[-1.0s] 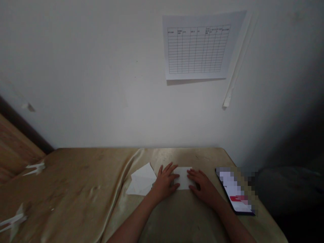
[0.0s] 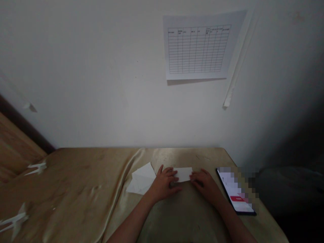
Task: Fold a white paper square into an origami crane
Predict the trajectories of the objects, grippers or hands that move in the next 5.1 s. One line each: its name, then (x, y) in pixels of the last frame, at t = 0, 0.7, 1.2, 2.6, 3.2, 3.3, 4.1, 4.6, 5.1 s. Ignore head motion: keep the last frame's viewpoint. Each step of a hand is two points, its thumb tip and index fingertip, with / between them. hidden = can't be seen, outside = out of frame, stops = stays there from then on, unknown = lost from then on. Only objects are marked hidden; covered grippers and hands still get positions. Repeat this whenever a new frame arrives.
left hand: (181, 190)/(179, 182) (178, 182)/(181, 177) (177, 182)/(181, 180) (178, 182)/(183, 178) (178, 181)/(183, 176) (178, 181)/(183, 176) (178, 181)/(183, 176) (180, 178)/(182, 177) (182, 179)/(183, 178)

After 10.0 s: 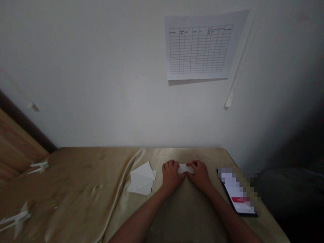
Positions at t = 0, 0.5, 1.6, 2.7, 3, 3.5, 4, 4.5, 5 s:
left hand: (184, 174)/(179, 167) (183, 174)/(179, 166) (174, 173)/(179, 167) (183, 174)/(180, 167) (180, 174)/(179, 166) (175, 175)/(179, 166) (175, 174)/(179, 167) (176, 174)/(179, 168) (178, 176)/(178, 165)
right hand: (188, 172)/(188, 165) (189, 173)/(188, 165) (196, 170)/(189, 165) (189, 173)/(187, 164) (192, 173)/(188, 163) stops

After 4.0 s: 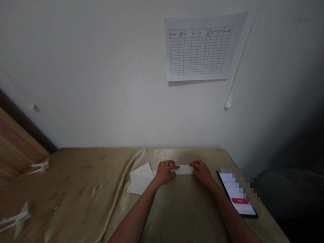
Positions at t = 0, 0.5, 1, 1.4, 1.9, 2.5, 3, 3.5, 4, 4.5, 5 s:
left hand: (175, 174)/(179, 168) (175, 175)/(179, 168) (178, 176)/(178, 165) (177, 176)/(178, 165) (177, 176)/(178, 166) (175, 165)/(178, 167) (179, 181)/(179, 171) (176, 173)/(179, 168) (179, 175)/(181, 167) (178, 176)/(180, 174) (181, 189)/(181, 177)
right hand: (195, 171)/(189, 165) (193, 173)/(191, 164) (193, 173)/(191, 164) (193, 173)/(191, 164) (193, 167)/(192, 168) (196, 164)/(192, 173) (192, 177)/(190, 172) (190, 178)/(185, 175) (189, 176)/(187, 175) stops

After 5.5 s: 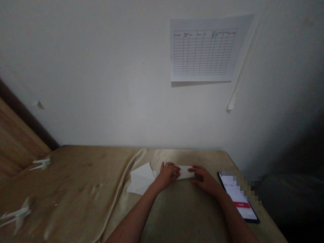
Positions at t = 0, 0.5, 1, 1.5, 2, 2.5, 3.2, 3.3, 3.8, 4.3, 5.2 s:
left hand: (180, 175)/(181, 173) (179, 173)/(181, 165) (179, 175)/(181, 172) (179, 174)/(182, 172) (180, 174)/(182, 171) (179, 173)/(182, 170) (180, 174)/(182, 170) (180, 174)/(182, 170) (183, 176)/(181, 170) (183, 176)/(180, 170) (175, 177)/(178, 170)
right hand: (195, 180)/(190, 174) (192, 172)/(194, 176) (191, 173)/(192, 171) (190, 174)/(190, 172) (191, 173)/(191, 172) (191, 172)/(191, 171) (192, 172)/(191, 172) (192, 172)/(191, 172) (189, 174)/(190, 170) (188, 175)/(189, 170) (198, 176)/(192, 171)

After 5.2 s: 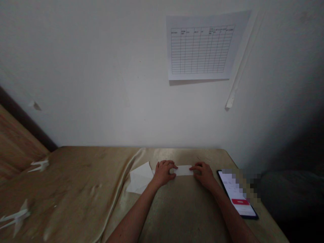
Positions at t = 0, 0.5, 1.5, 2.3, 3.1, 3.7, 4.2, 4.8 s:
left hand: (174, 176)/(177, 168) (180, 176)/(177, 169) (180, 175)/(178, 167) (174, 177)/(178, 168) (183, 175)/(178, 168) (178, 175)/(178, 168) (174, 177)/(177, 169) (176, 177)/(178, 168)
right hand: (197, 174)/(191, 169) (189, 174)/(190, 169) (191, 174)/(190, 167) (196, 172)/(190, 167) (186, 174)/(189, 167) (191, 174)/(189, 166) (194, 174)/(190, 167) (193, 176)/(190, 168)

